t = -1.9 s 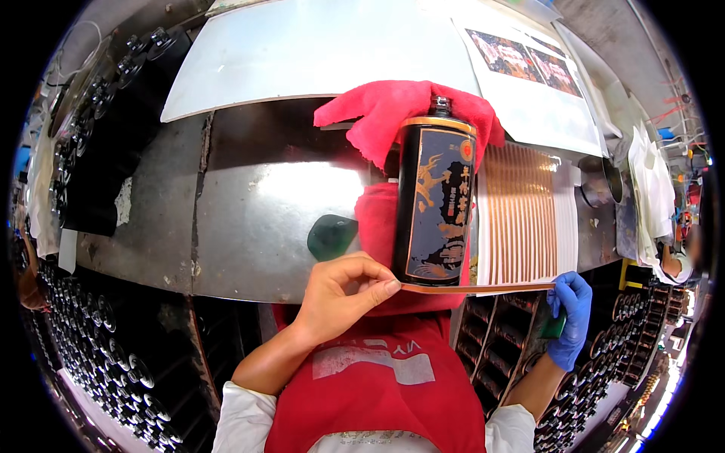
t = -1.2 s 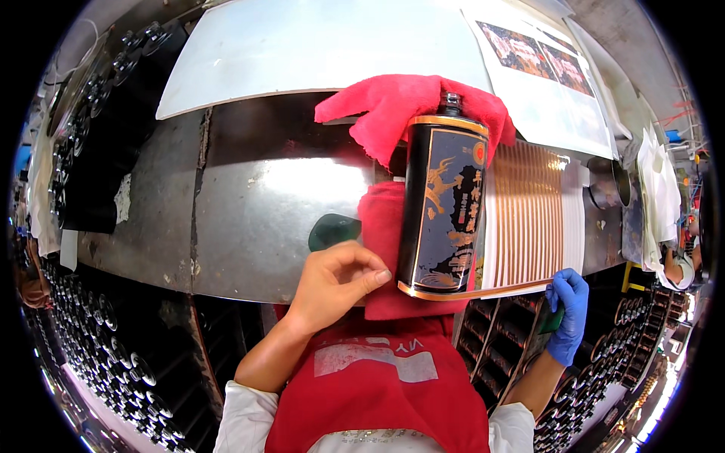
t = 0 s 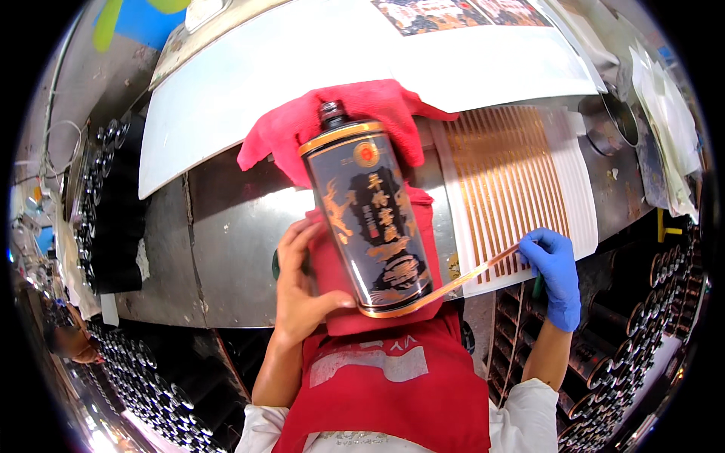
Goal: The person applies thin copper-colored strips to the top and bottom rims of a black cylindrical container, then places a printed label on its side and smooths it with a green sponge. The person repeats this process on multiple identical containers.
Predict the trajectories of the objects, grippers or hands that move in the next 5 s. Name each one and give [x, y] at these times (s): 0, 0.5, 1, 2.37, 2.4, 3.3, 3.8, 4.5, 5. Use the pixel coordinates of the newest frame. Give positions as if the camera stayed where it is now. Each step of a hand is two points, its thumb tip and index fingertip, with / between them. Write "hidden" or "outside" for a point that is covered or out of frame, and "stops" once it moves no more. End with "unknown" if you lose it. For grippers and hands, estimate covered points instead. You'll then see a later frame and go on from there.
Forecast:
black cylindrical bottle: [368, 215] [369, 213] [360, 201] [366, 211] [368, 212] [358, 206] [350, 217] stops
thin copper strip: [439, 293] [438, 281] [433, 274] [392, 312] [394, 313] [427, 293] [366, 312] stops
green smoothing sponge: [538, 288] [515, 277] [479, 296] [485, 385] [486, 388] [494, 318] [441, 334] [435, 335] [464, 331]
left hand: [361, 305]/[316, 225] [388, 292]/[324, 235] [405, 304]/[422, 260] [380, 305]/[341, 240] [379, 300]/[340, 243] [406, 315]/[390, 271] [368, 298]/[316, 235] [390, 303]/[348, 244] [359, 317]/[309, 229]
right hand: [524, 245]/[522, 248] [504, 234]/[504, 233] [467, 254]/[471, 251] [474, 335]/[479, 333] [478, 339]/[485, 337] [475, 273]/[478, 272] [406, 309]/[408, 305] [402, 302]/[406, 297] [433, 289]/[433, 287]

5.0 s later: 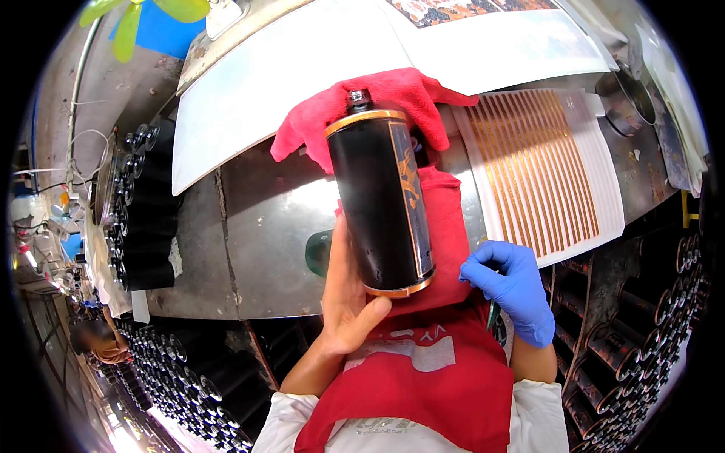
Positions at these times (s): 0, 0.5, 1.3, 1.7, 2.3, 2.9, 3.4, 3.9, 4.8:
thin copper strip: [400, 292] [397, 292] [401, 291] [408, 289] [409, 290] [385, 294] [428, 278] [387, 292] [379, 294]
green smoothing sponge: [494, 314] [485, 317] [480, 319] [482, 295] [461, 301] [432, 304] [442, 309] [445, 293] [421, 308]
left hand: [390, 298]/[340, 214] [412, 280]/[340, 212] [414, 288]/[338, 210] [404, 289]/[342, 211] [412, 277]/[397, 209] [405, 285]/[330, 209] [410, 281]/[401, 234] [374, 274]/[342, 227] [403, 282]/[357, 215]
right hand: [462, 271]/[462, 270] [455, 276]/[455, 274] [450, 271]/[449, 275] [480, 280]/[490, 244] [456, 292]/[467, 266] [428, 303]/[435, 276] [439, 309]/[446, 279] [446, 281]/[453, 259] [418, 306]/[423, 283]

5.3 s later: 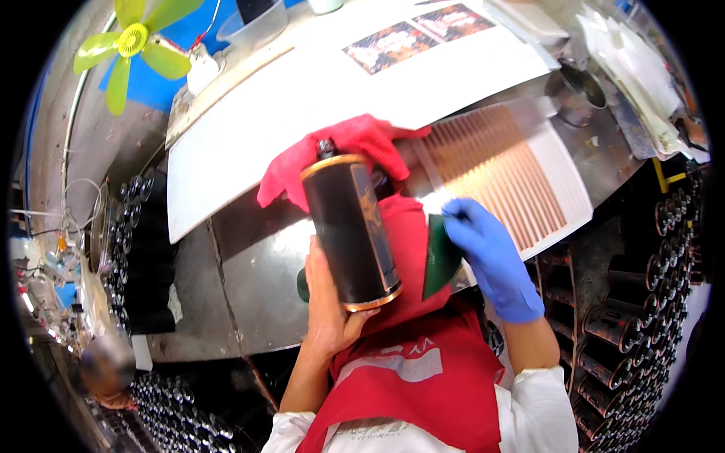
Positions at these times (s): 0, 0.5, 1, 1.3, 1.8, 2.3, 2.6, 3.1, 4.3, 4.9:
black cylindrical bottle: [350, 229] [348, 227] [546, 317] [622, 305] [613, 289] hidden hidden hidden hidden hidden
green smoothing sponge: [441, 255] [341, 147] [575, 354] [629, 329] [619, 303] [604, 267] [588, 239] [547, 180] [499, 104] [432, 252]
black cylindrical bottle: hidden hidden hidden hidden hidden hidden hidden [170, 315] [369, 225] [377, 229]
printed label: hidden hidden hidden hidden hidden [376, 50] [376, 50] [376, 50] [442, 55] [377, 268]
left hand: [379, 301]/[319, 241] [369, 289]/[313, 243] [366, 295]/[325, 261] [264, 268]/[232, 248] [194, 284]/[171, 278] [169, 309]/[141, 325] [144, 301]/[130, 335] [156, 308]/[152, 320] [367, 231]/[342, 195] [287, 278]/[325, 240]
right hand: [449, 222]/[442, 217] [321, 147]/[325, 137] [585, 305]/[576, 297] [646, 295]/[645, 303] [638, 283]/[637, 295] [638, 267]/[642, 270] [599, 216]/[603, 214] [526, 130]/[525, 127] [471, 58]/[470, 48] [371, 225]/[379, 209]

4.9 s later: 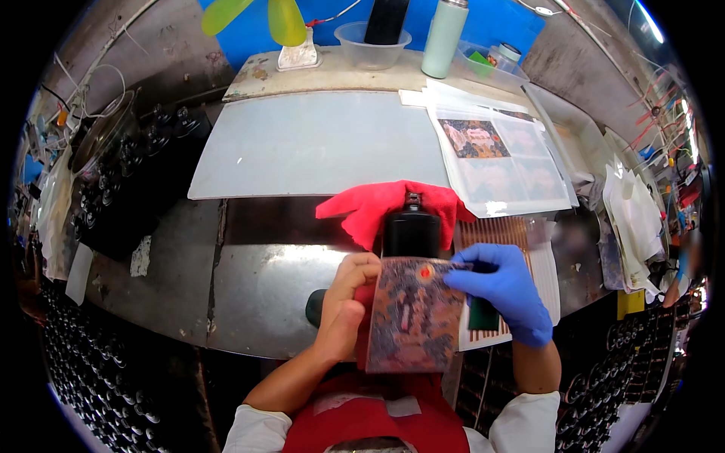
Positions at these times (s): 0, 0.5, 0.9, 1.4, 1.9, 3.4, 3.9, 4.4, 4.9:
green smoothing sponge: [483, 313] [466, 282] [463, 276] [467, 278] [460, 344] [460, 354] [466, 341] [452, 313] [447, 346]
printed label: [416, 314] [412, 288] [413, 284] [417, 279] [419, 277] [418, 281] [419, 279] [418, 282] [412, 281]
left hand: [363, 298]/[387, 276] [388, 243]/[388, 248] [386, 241]/[385, 243] [396, 237]/[373, 210] [415, 285]/[424, 239] [410, 285]/[405, 230] [419, 281]/[422, 229] [429, 269]/[438, 231] [408, 286]/[401, 235]
right hand: [447, 279]/[447, 269] [438, 244]/[440, 242] [438, 239]/[441, 240] [446, 230]/[446, 235] [436, 317]/[442, 309] [440, 324]/[441, 325] [453, 302]/[448, 301] [433, 279]/[441, 275] [424, 320]/[436, 291]

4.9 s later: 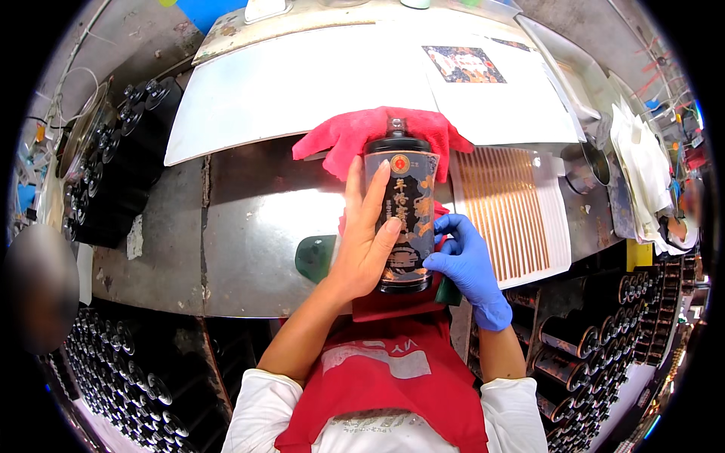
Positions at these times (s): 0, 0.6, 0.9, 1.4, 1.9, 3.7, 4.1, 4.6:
green smoothing sponge: [449, 291] [445, 222] [444, 227] [464, 241] [395, 287] [446, 231] [452, 169] [427, 257]
dark green smoothing sponge: [315, 257] [315, 257] [315, 257] [319, 253] [309, 266] [353, 242] [316, 236] [297, 249]
left hand: [397, 223]/[384, 166] [406, 233]/[370, 176] [408, 231]/[366, 169] [331, 256]/[311, 223] [319, 266]/[303, 248] [353, 229]/[342, 218] [316, 224]/[301, 215] [375, 283]/[348, 236]
right hand: [420, 262]/[433, 229] [427, 167]/[416, 182] [423, 166]/[404, 188] [457, 253]/[455, 223] [415, 316]/[380, 311] [455, 220]/[460, 203] [445, 187]/[460, 174] [434, 289]/[433, 280]

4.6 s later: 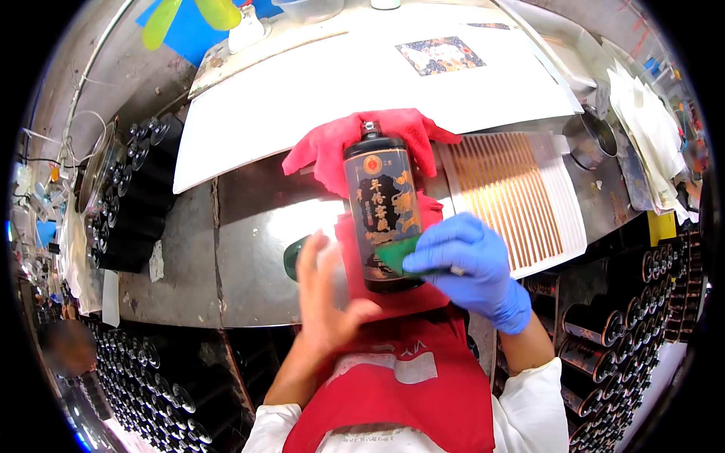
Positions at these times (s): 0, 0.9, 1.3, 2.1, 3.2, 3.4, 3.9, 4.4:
green smoothing sponge: [403, 256] [375, 174] [383, 170] [401, 293] [553, 293] [568, 297] [578, 270] [591, 214]
black cylindrical bottle: [384, 213] [369, 219] [379, 213] [380, 210] [383, 215] [384, 215] [376, 208] [376, 208]
printed label: [384, 213] [365, 227] [387, 220] [393, 218] [397, 214] [399, 215] [393, 205] [393, 205]
thin copper strip: hidden hidden hidden hidden [538, 196] [549, 213] [472, 317] [468, 200]
left hand: [365, 286]/[329, 244] [365, 277]/[361, 252] [359, 288]/[348, 257] [392, 291]/[349, 258] [392, 291]/[356, 236] [390, 292]/[353, 231] [441, 338]/[469, 266] [351, 218]/[351, 217]
right hand: [418, 288]/[409, 278] [395, 198]/[390, 184] [403, 187]/[399, 171] [410, 295]/[399, 273] [558, 254]/[553, 261] [574, 265]/[569, 267] [532, 339]/[542, 328] [569, 168]/[573, 171]

